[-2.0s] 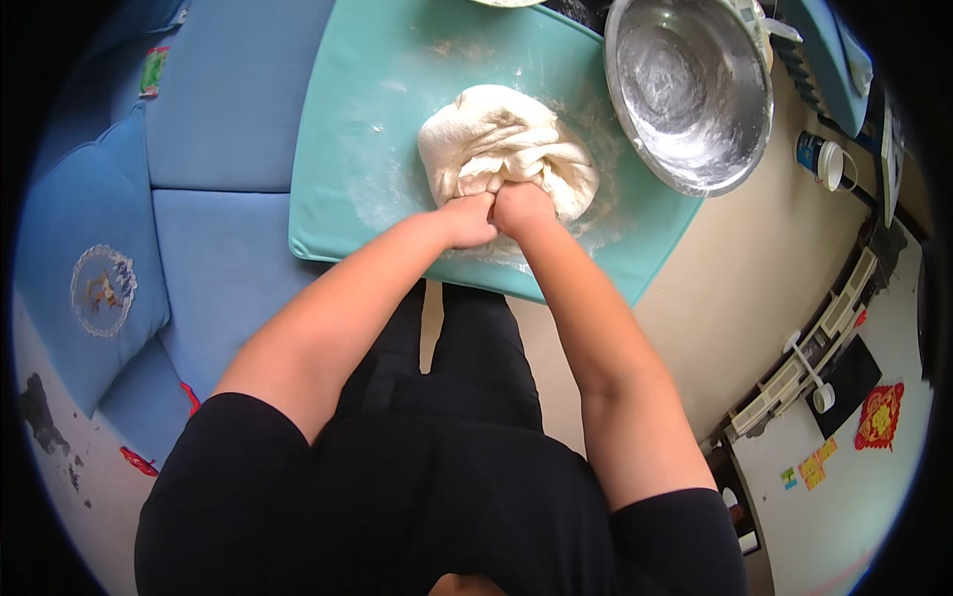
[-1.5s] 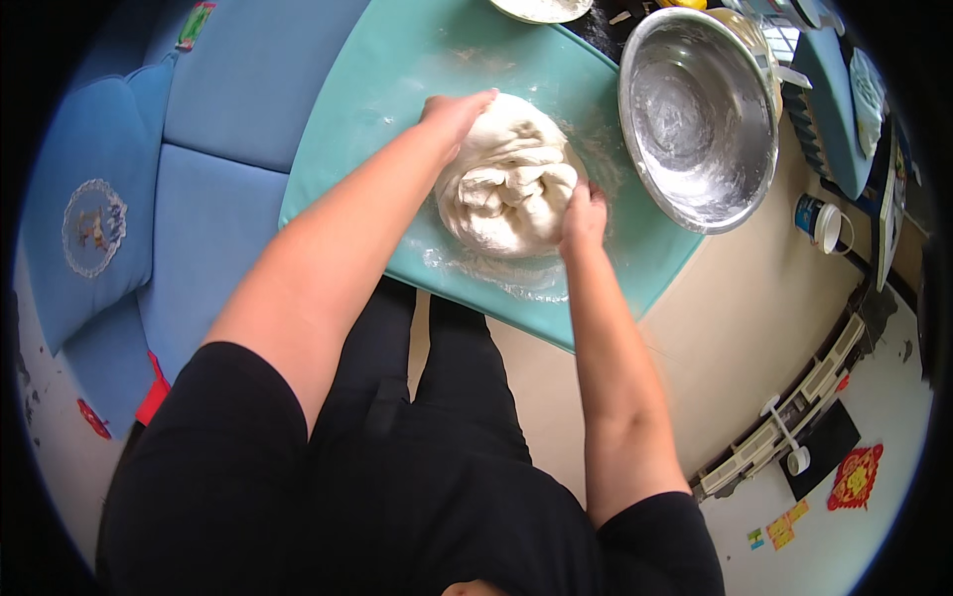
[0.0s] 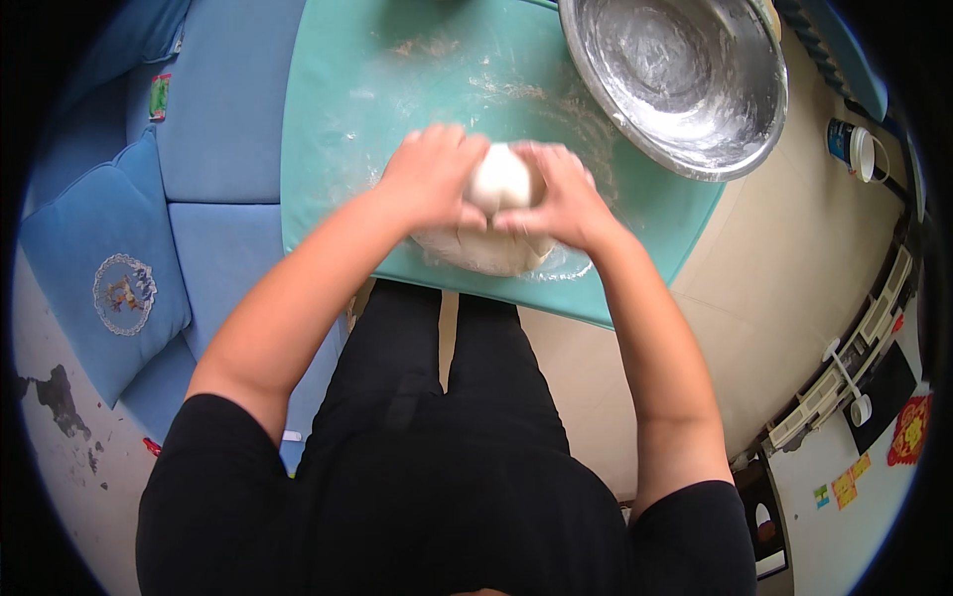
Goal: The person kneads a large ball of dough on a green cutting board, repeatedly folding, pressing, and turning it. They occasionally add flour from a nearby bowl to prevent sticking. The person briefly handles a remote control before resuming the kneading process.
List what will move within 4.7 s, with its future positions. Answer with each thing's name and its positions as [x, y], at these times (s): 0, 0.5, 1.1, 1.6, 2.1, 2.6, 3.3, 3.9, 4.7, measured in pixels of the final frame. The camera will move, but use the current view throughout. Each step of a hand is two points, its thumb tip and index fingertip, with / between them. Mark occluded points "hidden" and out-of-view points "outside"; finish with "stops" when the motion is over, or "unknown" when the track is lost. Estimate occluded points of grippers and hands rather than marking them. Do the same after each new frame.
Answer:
large ball of white dough: [491, 206] [478, 207] [470, 221] [483, 203] [492, 148] [480, 201] [472, 154] [468, 169] [445, 210]
left hand: [470, 212]/[480, 152] [447, 212]/[456, 158] [453, 266]/[462, 189] [447, 204]/[468, 184] [454, 151]/[474, 94] [447, 211]/[466, 130] [412, 185]/[356, 153] [475, 189]/[478, 160] [474, 152]/[480, 131]
right hand: [504, 225]/[517, 148] [513, 212]/[512, 168] [503, 263]/[521, 177] [525, 218]/[511, 188] [524, 180]/[542, 106] [510, 224]/[530, 154] [535, 214]/[567, 147] [483, 266]/[503, 242] [436, 264]/[427, 241]

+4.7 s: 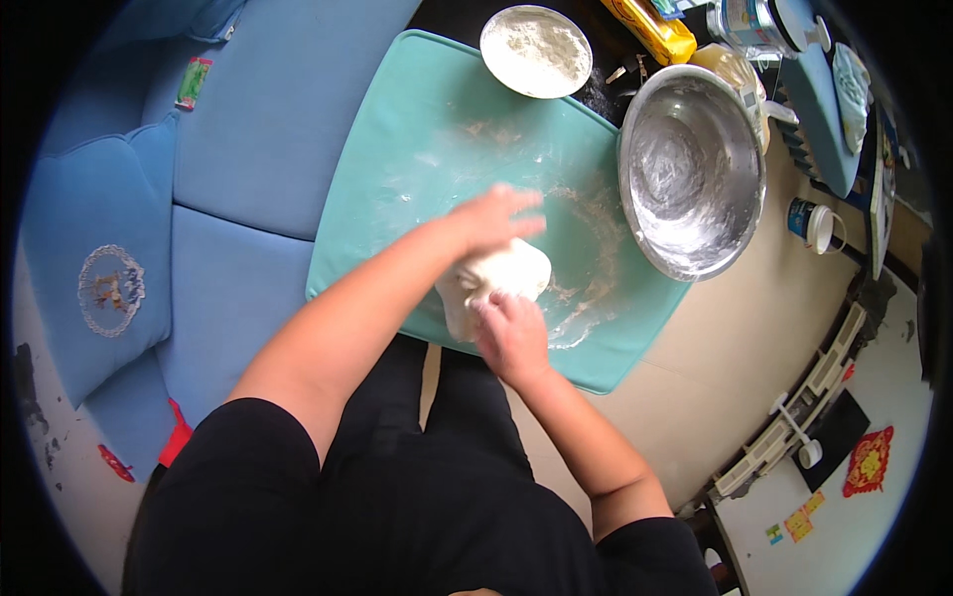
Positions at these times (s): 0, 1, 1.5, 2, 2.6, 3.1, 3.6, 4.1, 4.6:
large ball of white dough: [496, 285] [487, 301] [485, 303] [485, 302] [479, 291] [502, 265] [513, 281] [497, 269] [523, 245]
left hand: [530, 241]/[531, 222] [502, 359]/[524, 319] [483, 372]/[513, 324] [481, 358]/[513, 323] [464, 325]/[495, 321] [488, 248]/[518, 205] [468, 311]/[506, 250] [466, 268]/[495, 219] [487, 251]/[517, 192]
right hand: [481, 328]/[480, 308] [561, 194]/[557, 182] [529, 203]/[529, 193] [563, 84]/[567, 80] [517, 261]/[528, 237] [515, 271]/[540, 225] [530, 311]/[552, 252] [514, 282]/[534, 238] [542, 257]/[562, 208]

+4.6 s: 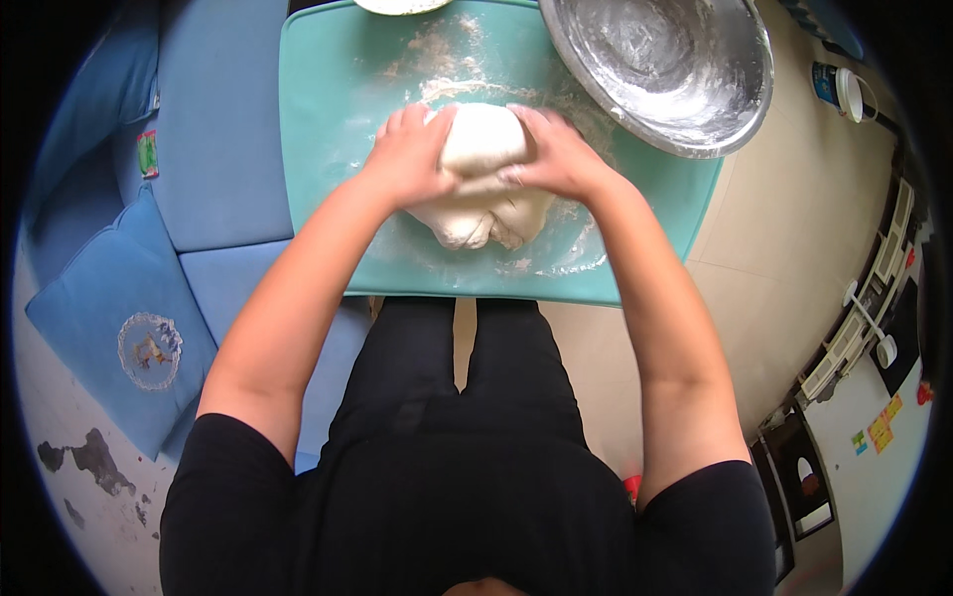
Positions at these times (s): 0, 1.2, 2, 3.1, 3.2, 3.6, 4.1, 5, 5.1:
large ball of white dough: [481, 170] [478, 147] [477, 163] [475, 189] [474, 184] [475, 173] stops
left hand: [445, 192]/[450, 117] [452, 177]/[468, 99] [446, 175]/[467, 121] [487, 195]/[454, 166] [500, 199]/[468, 166] [492, 175]/[461, 148] [484, 155]/[458, 130] [470, 216]/[483, 225] [474, 216]/[486, 218]
right hand: [508, 176]/[511, 113] [521, 174]/[519, 101] [506, 189]/[503, 119] [521, 254]/[535, 219] [517, 262]/[534, 231] [503, 258]/[508, 251] [485, 241]/[485, 232] [504, 224]/[503, 237] [498, 226]/[496, 236]

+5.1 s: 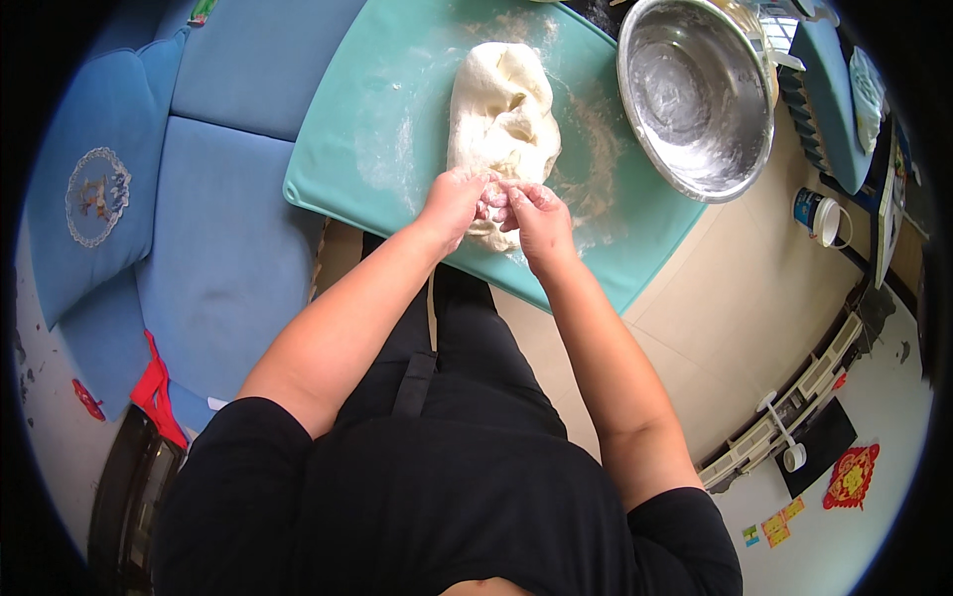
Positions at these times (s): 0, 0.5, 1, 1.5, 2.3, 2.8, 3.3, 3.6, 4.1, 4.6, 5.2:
large ball of white dough: [503, 137] [503, 137] [503, 137] [503, 137] [502, 146] [498, 163] [515, 134] [508, 162] [504, 127] [505, 178] [506, 122]
left hand: [488, 173]/[498, 180] [482, 167]/[490, 182] [495, 174]/[510, 170] [492, 184]/[498, 194] [487, 71]/[486, 73] [475, 155]/[500, 104] [502, 133]/[521, 70] [487, 203]/[507, 130] [492, 87]/[519, 56] [470, 211]/[502, 143] [484, 100]/[517, 60]
right hand: [509, 187]/[501, 196] [519, 178]/[516, 191] [493, 185]/[498, 167] [531, 174]/[526, 170] [529, 66]/[532, 81] [518, 154]/[526, 117] [526, 141]/[556, 86] [510, 208]/[527, 137] [542, 105]/[551, 77] [503, 230]/[533, 153] [529, 123]/[544, 79]

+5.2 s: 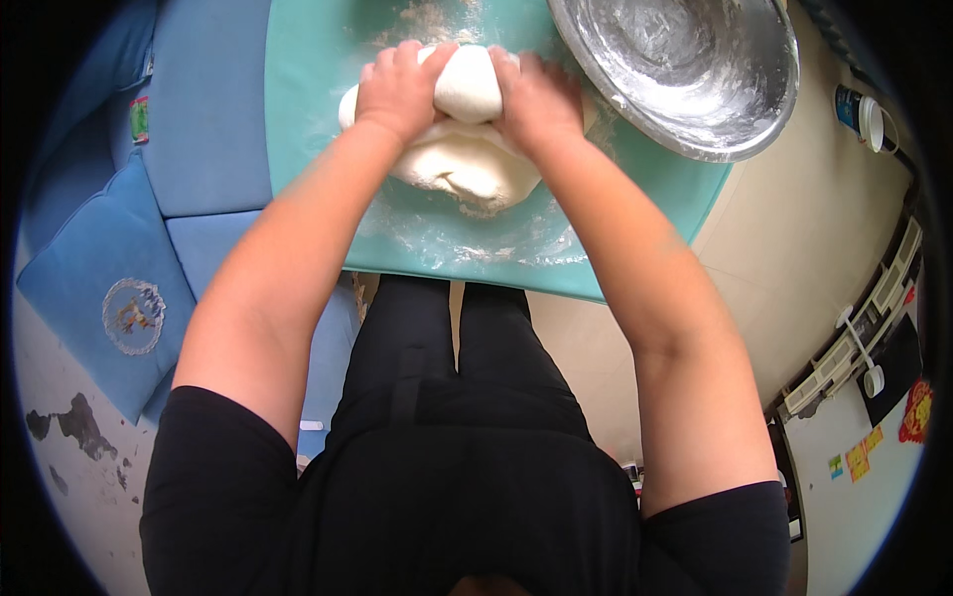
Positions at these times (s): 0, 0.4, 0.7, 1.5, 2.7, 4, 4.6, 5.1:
large ball of white dough: [468, 125] [468, 161] [470, 194] [472, 106] [465, 162] [453, 196] [458, 218] [451, 217]
left hand: [439, 104]/[453, 48] [446, 196]/[449, 122] [451, 228]/[448, 175] [438, 104]/[452, 37] [484, 212]/[494, 201] [479, 243]/[481, 192] [473, 283]/[474, 248] [399, 240]/[399, 212]
right hand: [496, 113]/[494, 57] [495, 202]/[495, 113] [504, 220]/[488, 181] [496, 135]/[524, 48] [489, 217]/[507, 192] [565, 225]/[581, 194] [494, 38]/[482, 12] [519, 107]/[526, 72]

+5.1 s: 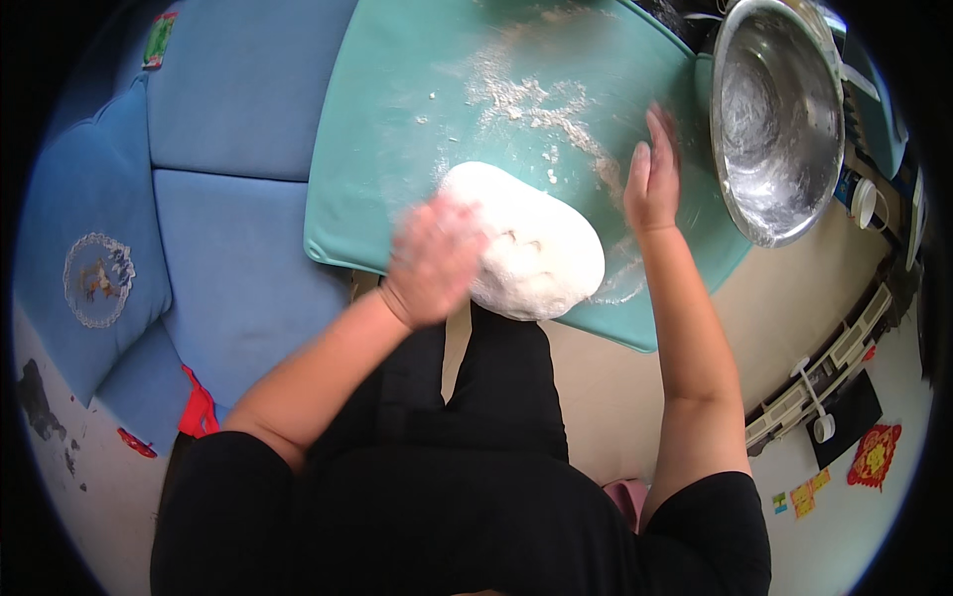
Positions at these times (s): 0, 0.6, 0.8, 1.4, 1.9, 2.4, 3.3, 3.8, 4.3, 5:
large ball of white dough: [520, 243] [520, 243] [520, 243] [520, 243] [520, 243] [520, 243] [545, 182] [548, 186] [519, 207] [549, 141]
left hand: [466, 258]/[476, 228] [506, 140]/[529, 94] [535, 140]/[533, 102] [534, 127]/[530, 124] [515, 129]/[513, 119] [578, 141]/[576, 135] [537, 195]/[543, 190] [564, 161]/[557, 151] [494, 224]/[531, 194] [561, 86]/[583, 45]
right hand: [616, 151]/[630, 117] [614, 173]/[633, 147] [621, 208]/[636, 188] [617, 246]/[619, 232] [617, 259]/[617, 245] [617, 263]/[615, 249] [593, 152]/[609, 128] [561, 171]/[601, 122] [550, 234]/[558, 196] [596, 111]/[628, 84]

